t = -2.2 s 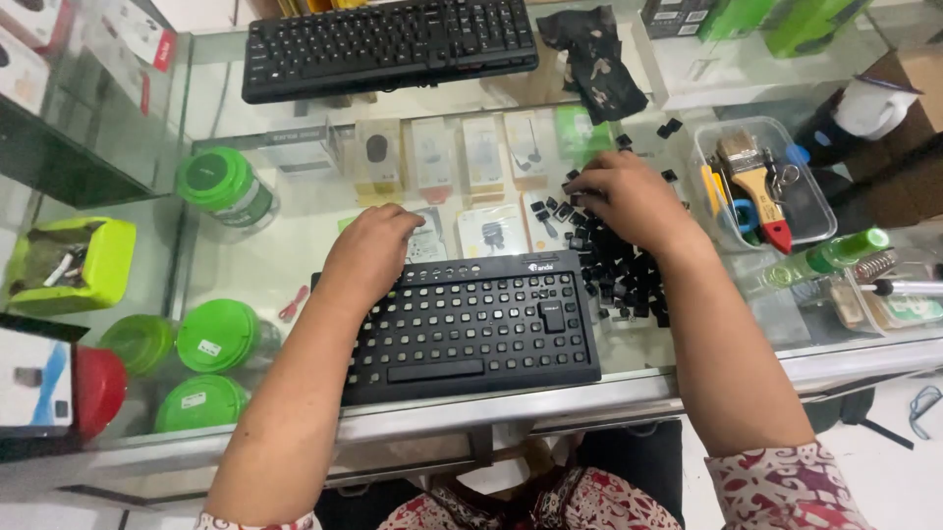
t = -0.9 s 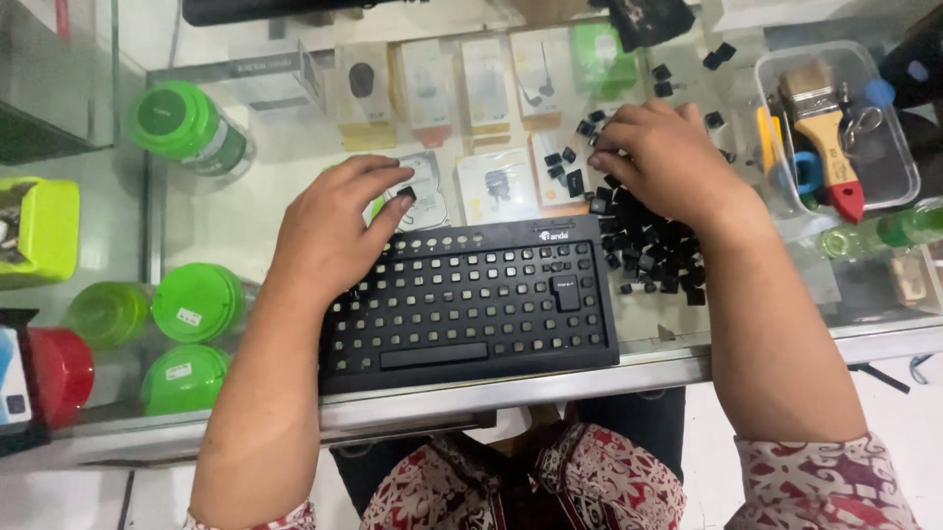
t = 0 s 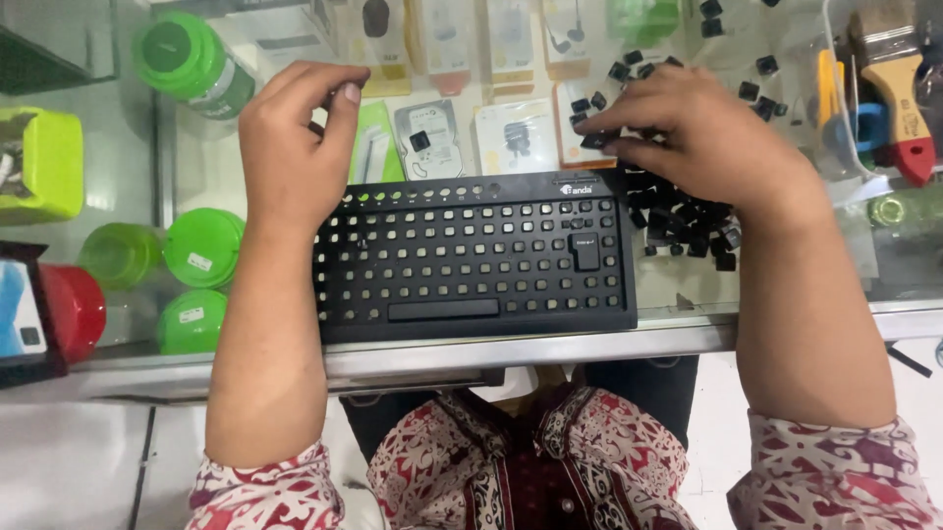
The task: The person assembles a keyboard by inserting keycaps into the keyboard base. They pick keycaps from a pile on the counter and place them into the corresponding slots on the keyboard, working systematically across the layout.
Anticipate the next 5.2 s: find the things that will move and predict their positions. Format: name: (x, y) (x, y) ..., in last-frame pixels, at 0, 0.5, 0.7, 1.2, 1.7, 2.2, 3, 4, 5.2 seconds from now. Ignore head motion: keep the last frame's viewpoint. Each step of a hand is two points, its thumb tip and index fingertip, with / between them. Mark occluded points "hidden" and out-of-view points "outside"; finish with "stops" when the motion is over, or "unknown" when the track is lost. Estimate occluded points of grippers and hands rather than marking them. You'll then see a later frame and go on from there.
wide black Shift keycap: (598, 140) (541, 210) (532, 207) (525, 268) (524, 267) (530, 276) (520, 269) (289, 342) (290, 328)
left hand: (345, 89)/(366, 79) (527, 230)/(551, 185) (527, 216)/(541, 184) (521, 283)/(524, 253) (525, 282)/(525, 256) (530, 293)/(527, 268) (528, 284)/(526, 259) (290, 356)/(289, 327) (289, 336)/(291, 319)
right hand: (617, 156)/(586, 126) (559, 218)/(538, 164) (553, 214)/(534, 159) (531, 176)/(519, 168) (525, 168)/(508, 145) (532, 180)/(513, 160) (533, 181)/(517, 159) (563, 194)/(542, 153) (566, 197)/(541, 157)

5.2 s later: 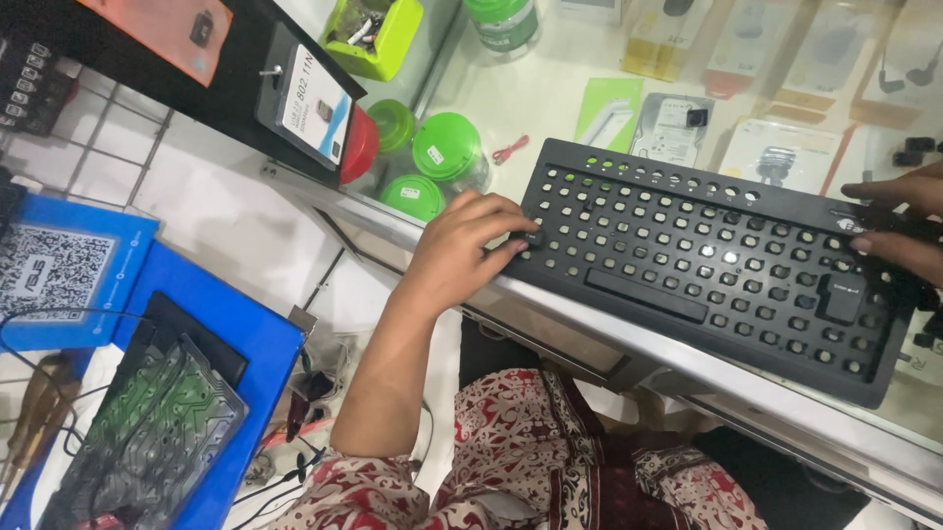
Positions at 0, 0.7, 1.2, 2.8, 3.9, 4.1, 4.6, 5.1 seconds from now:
wide black Shift keycap: (530, 237) (529, 241) (537, 240) (570, 228) hidden hidden hidden (539, 215)
left hand: (526, 243)/(535, 229) (516, 252)/(537, 233) (523, 247)/(543, 232) (561, 225)/(570, 213) (745, 146)/(757, 133) (816, 113)/(823, 116) (804, 83)/(795, 72) (499, 185)/(513, 178)
right hand: (859, 243)/(853, 186) (854, 244)/(848, 189) (867, 249)/(861, 196) outside outside outside outside outside

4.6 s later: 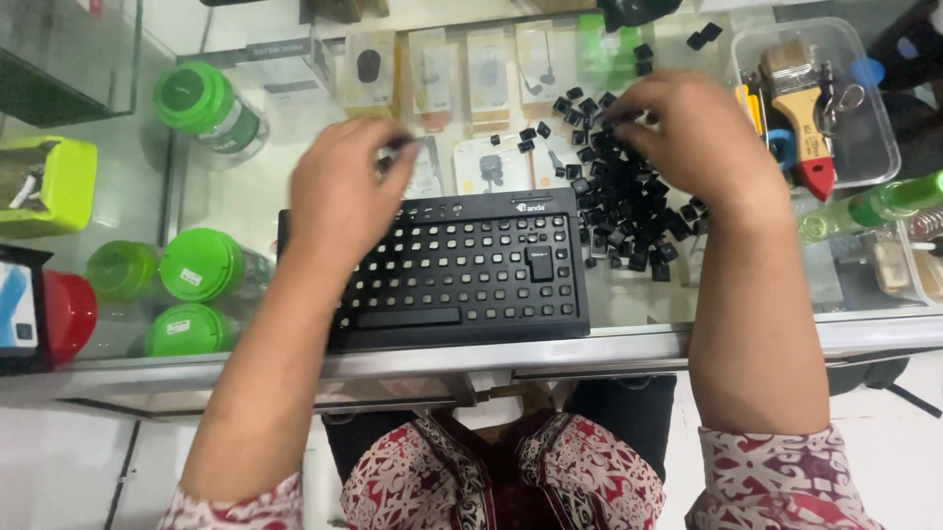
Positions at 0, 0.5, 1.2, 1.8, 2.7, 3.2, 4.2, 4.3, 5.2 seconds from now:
left hand: (419, 148)/(415, 139) (222, 313)/(235, 300) (233, 316)/(242, 303) (247, 303)/(257, 288) (241, 298)/(252, 287) (240, 307)/(250, 295) (249, 313)/(262, 302) stops
right hand: (614, 132)/(609, 119) (592, 169)/(576, 159) (598, 170)/(600, 158) (645, 106)/(644, 95) (695, 124)/(673, 117) (657, 134)/(652, 123) (683, 282)/(684, 251) (631, 291)/(621, 248) (681, 175)/(670, 150)

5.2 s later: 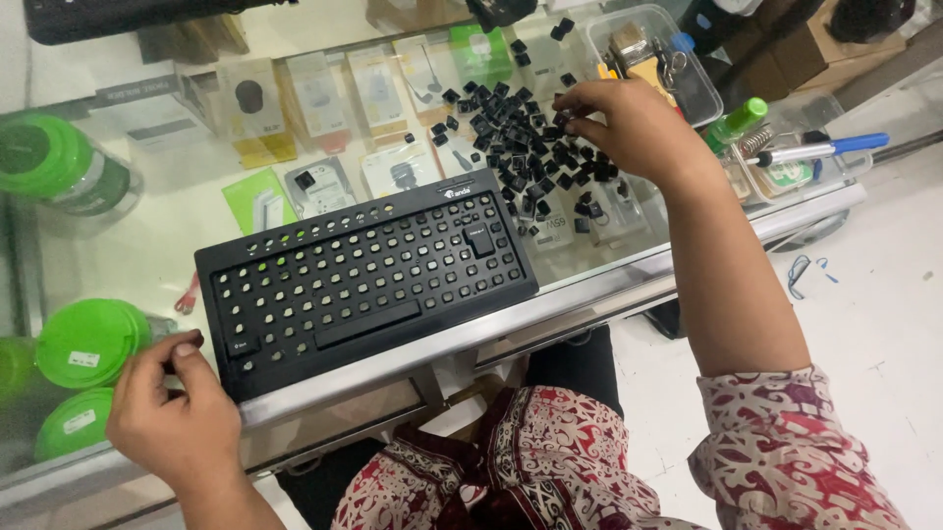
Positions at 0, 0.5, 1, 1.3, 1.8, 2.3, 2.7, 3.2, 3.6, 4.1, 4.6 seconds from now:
small black keycap: hidden hidden hidden hidden hidden hidden hidden hidden (538, 145) (526, 148) (267, 258)
right hand: (569, 125)/(555, 108) (597, 216)/(595, 198) (551, 204)/(541, 173) (558, 176)/(543, 163) (554, 184)/(544, 170) (542, 204)/(532, 194) (547, 181)/(538, 164) (541, 165)/(532, 158) (542, 150)/(539, 137) (536, 159)/(531, 145) (280, 262)/(262, 253)

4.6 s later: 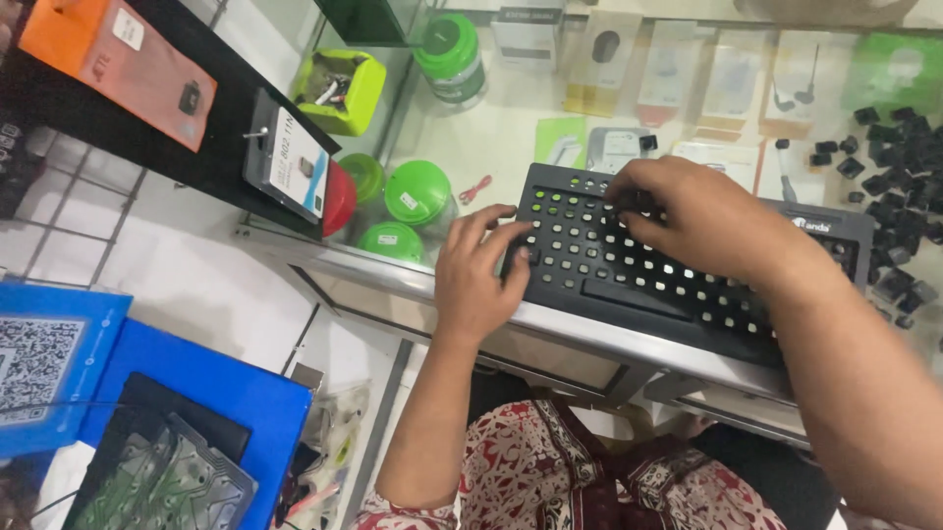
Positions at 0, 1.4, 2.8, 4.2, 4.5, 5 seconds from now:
small black keycap: (614, 209) (607, 218) (602, 222) (562, 232) stops
left hand: (519, 250)/(529, 227) (490, 246)/(497, 202) (500, 246)/(528, 229) (517, 248)/(539, 232) stops
right hand: (626, 218)/(610, 202) (624, 227)/(605, 210) (618, 227)/(601, 216) (570, 229)/(572, 219) stops

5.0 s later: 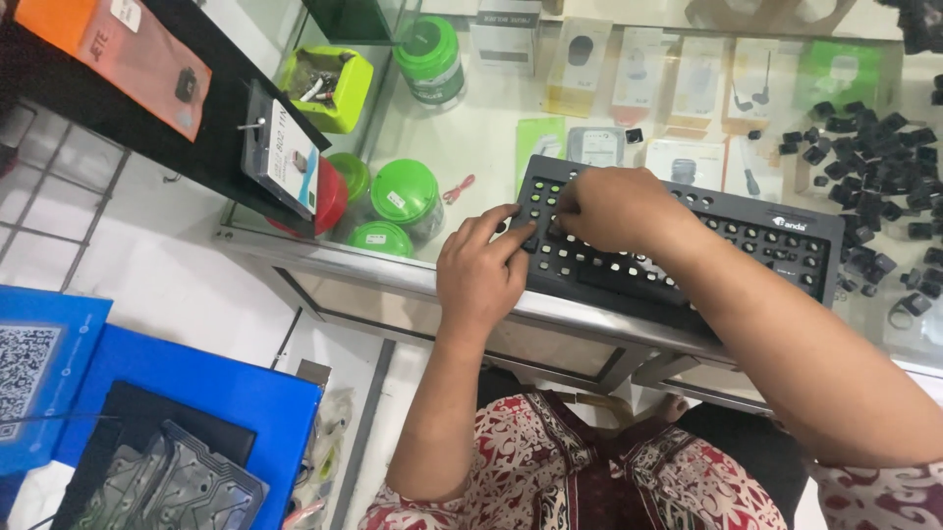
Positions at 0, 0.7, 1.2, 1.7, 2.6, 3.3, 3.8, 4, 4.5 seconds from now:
black keyboard base: (672, 250) (672, 250) (672, 250) (672, 250) (670, 256) (670, 242) (667, 228) (667, 230) (670, 236)
left hand: (513, 246)/(534, 228) (513, 243)/(534, 224) (513, 245)/(534, 227) (517, 250)/(535, 229) (514, 250)/(550, 224) (513, 233)/(529, 218) (507, 237)/(525, 209) (505, 240)/(523, 219) (508, 242)/(526, 219)
right hand: (569, 226)/(570, 216) (565, 219)/(570, 207) (567, 222)/(568, 215) (567, 223)/(568, 213) (574, 251)/(565, 225) (562, 231)/(556, 214) (558, 226)/(552, 211) (558, 226)/(552, 213) (583, 225)/(578, 212)

